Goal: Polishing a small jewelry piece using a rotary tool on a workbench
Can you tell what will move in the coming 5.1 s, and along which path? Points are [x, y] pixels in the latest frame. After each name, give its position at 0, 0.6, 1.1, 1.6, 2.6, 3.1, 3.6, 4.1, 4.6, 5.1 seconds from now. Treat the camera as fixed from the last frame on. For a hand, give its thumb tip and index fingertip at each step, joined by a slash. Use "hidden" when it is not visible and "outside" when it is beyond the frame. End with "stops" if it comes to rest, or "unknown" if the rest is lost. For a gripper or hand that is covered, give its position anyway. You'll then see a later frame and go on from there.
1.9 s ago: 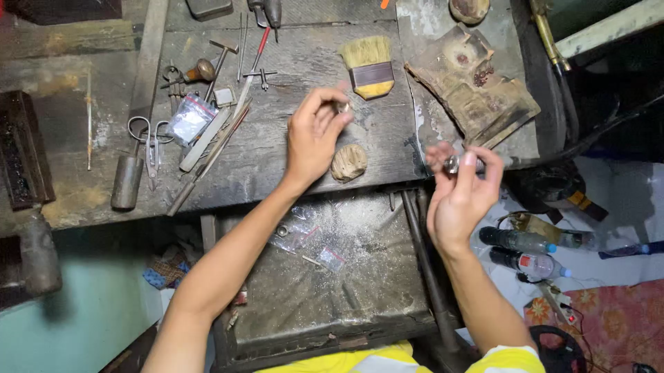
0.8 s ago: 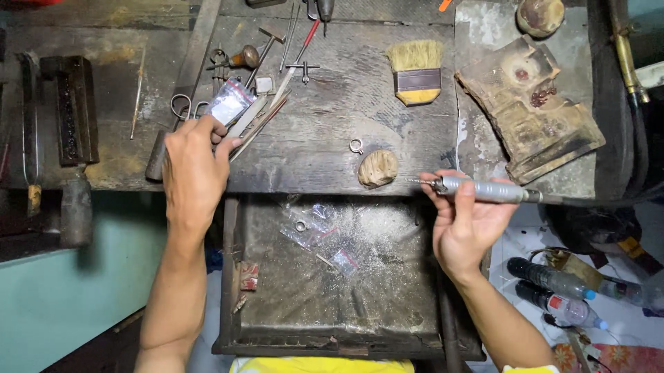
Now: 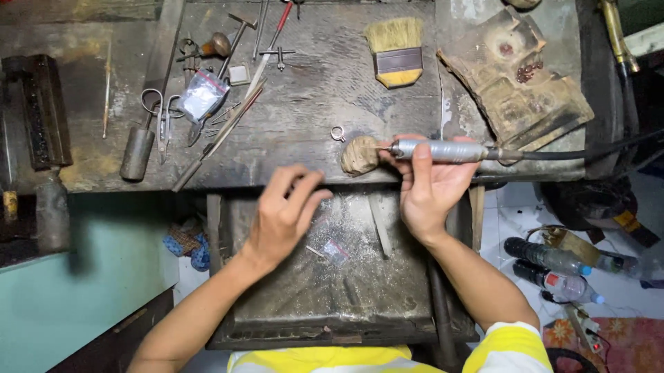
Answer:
small silver ring: [337, 133] [337, 133] [337, 133] [337, 133] [337, 133] [337, 133] [337, 133] [337, 133] [337, 133] [361, 129]
silver rotary tool handpiece: [438, 151] [455, 152] [452, 150] [448, 151] [444, 153] [437, 159] [431, 166] [441, 165] [450, 159] [462, 153]
flat grey sharpening stone strip: [380, 225] [372, 215] [345, 200] [335, 209] [329, 213] [340, 216] [344, 197] [329, 162] [269, 145] [210, 129]
left hand: [329, 192]/[324, 175] [383, 249]/[385, 248] [343, 200]/[356, 200] [339, 209]/[348, 186] [326, 182]/[340, 214] [341, 189]/[358, 190] [351, 185]/[352, 169] [331, 170]/[329, 149] [225, 117]/[227, 102] [362, 137]/[370, 110]
right hand: [423, 147]/[453, 138] [441, 147]/[471, 140] [440, 145]/[466, 139] [435, 147]/[462, 141] [429, 150]/[456, 142] [421, 155]/[449, 147] [413, 167]/[444, 158] [413, 163]/[448, 155] [435, 157]/[467, 150] [450, 149]/[485, 141]

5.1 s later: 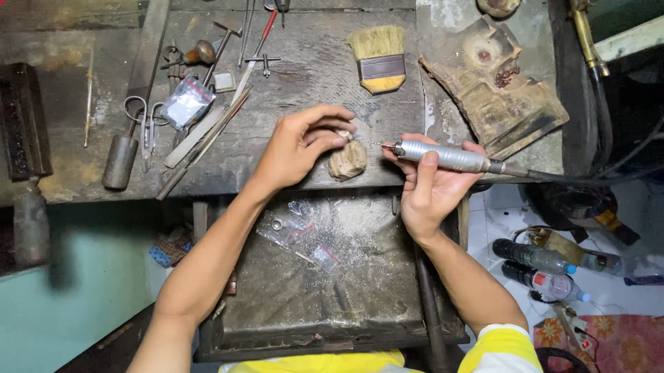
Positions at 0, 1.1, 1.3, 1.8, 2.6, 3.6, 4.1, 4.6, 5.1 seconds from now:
silver rotary tool handpiece: [443, 156] [430, 157] [430, 155] [427, 156] stops
left hand: [346, 142]/[353, 116] [348, 136]/[355, 128] [348, 136]/[355, 128] [350, 142]/[353, 135] [349, 142]/[351, 137] stops
right hand: [432, 153]/[464, 144] [409, 150]/[450, 150] [408, 147]/[450, 147] [404, 150]/[443, 149] stops

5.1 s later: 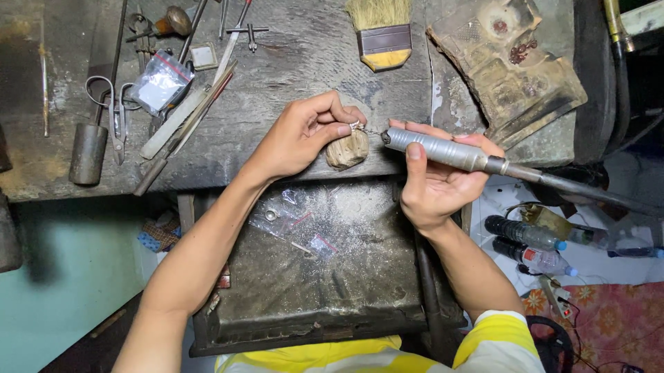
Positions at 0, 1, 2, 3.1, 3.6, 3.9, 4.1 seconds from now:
silver rotary tool handpiece: [437, 148] [433, 150] [450, 154] [450, 150] [446, 149] stops
left hand: [351, 129]/[349, 125] [351, 132]/[350, 129] [350, 127]/[353, 121] [349, 132]/[335, 111] [349, 133]/[332, 113] [348, 133]/[334, 114] [346, 126]/[342, 112]
right hand: [410, 139]/[457, 142] [397, 141]/[441, 138] [418, 144]/[458, 139] [432, 146]/[470, 143] stops

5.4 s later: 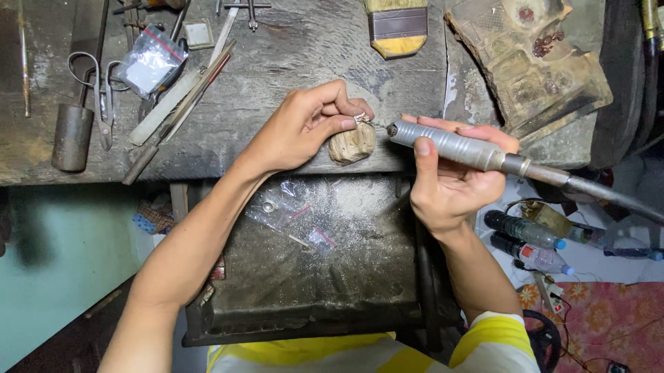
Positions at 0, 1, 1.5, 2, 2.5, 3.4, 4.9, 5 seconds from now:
silver rotary tool handpiece: [447, 145] [446, 142] [446, 141] [458, 149] [447, 145] [444, 144] [461, 130] [461, 129]
left hand: [356, 122]/[354, 119] [357, 121]/[354, 120] [358, 123]/[355, 120] [356, 119]/[350, 118] [355, 123]/[348, 120] [356, 122]/[345, 122] [358, 122]/[349, 95] [359, 122]/[348, 97]
right hand: [412, 132]/[455, 134] [406, 133]/[456, 122] [405, 133]/[445, 122] [435, 145]/[462, 134] [422, 138]/[453, 127] [408, 134]/[435, 126] [452, 127]/[471, 126] [452, 125]/[472, 124]

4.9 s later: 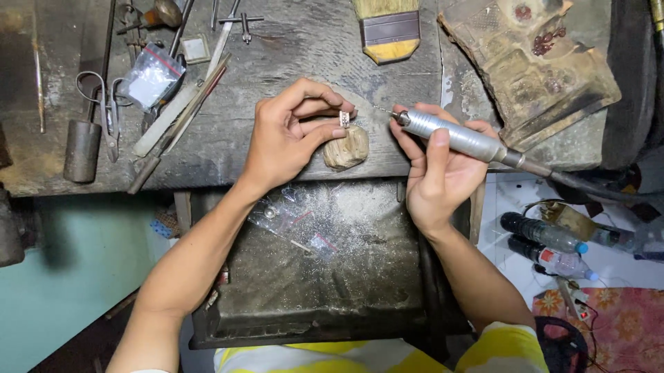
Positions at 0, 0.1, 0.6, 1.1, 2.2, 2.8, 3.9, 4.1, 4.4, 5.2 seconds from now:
silver rotary tool handpiece: [451, 135] [452, 134] [446, 132] [443, 132] [438, 135] [439, 149] [430, 155] [428, 155] [426, 157] [434, 168]
left hand: [347, 129]/[336, 103] [348, 129]/[336, 105] [347, 130]/[333, 105] [345, 128]/[328, 107] [346, 128]/[339, 105] [345, 128]/[345, 126] [346, 128]/[334, 128] stops
right hand: [441, 132]/[462, 130] [441, 130]/[463, 128] [436, 129]/[460, 127] [433, 129]/[457, 126] [428, 134]/[459, 128] [419, 147]/[447, 137] [394, 146]/[426, 134] [392, 145]/[422, 134] [389, 147]/[417, 136] [399, 154]/[429, 145]

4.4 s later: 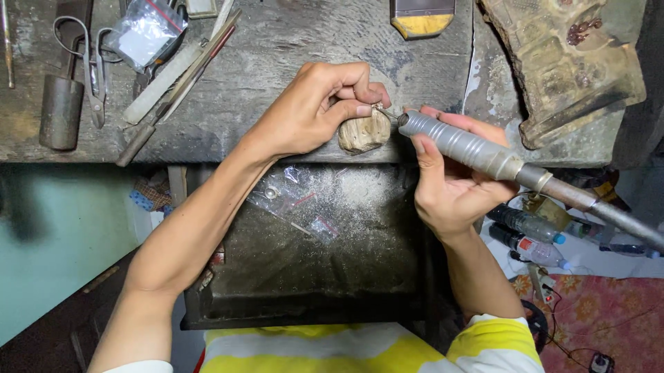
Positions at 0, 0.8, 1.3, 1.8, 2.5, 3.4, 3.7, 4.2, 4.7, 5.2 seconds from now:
silver rotary tool handpiece: [461, 145] [469, 158] [478, 147] [476, 139] [473, 131] [465, 139] [466, 136] [467, 133] [464, 139] [477, 145]
left hand: [371, 106]/[356, 108] [370, 108]/[360, 107] [371, 107]/[377, 86] [371, 113]/[372, 105] [374, 111]/[369, 110] [374, 112]/[367, 111] [371, 111]/[365, 111] [370, 111]/[364, 112] [373, 114]/[368, 113] [369, 108]/[377, 89]
right hand: [421, 131]/[453, 121] [432, 140]/[467, 132] [460, 142]/[481, 129] [455, 131]/[475, 121] [437, 116]/[454, 109] [424, 123]/[447, 112] [423, 122]/[442, 112] [420, 119]/[446, 110] [416, 125]/[441, 114] [451, 135]/[460, 116]

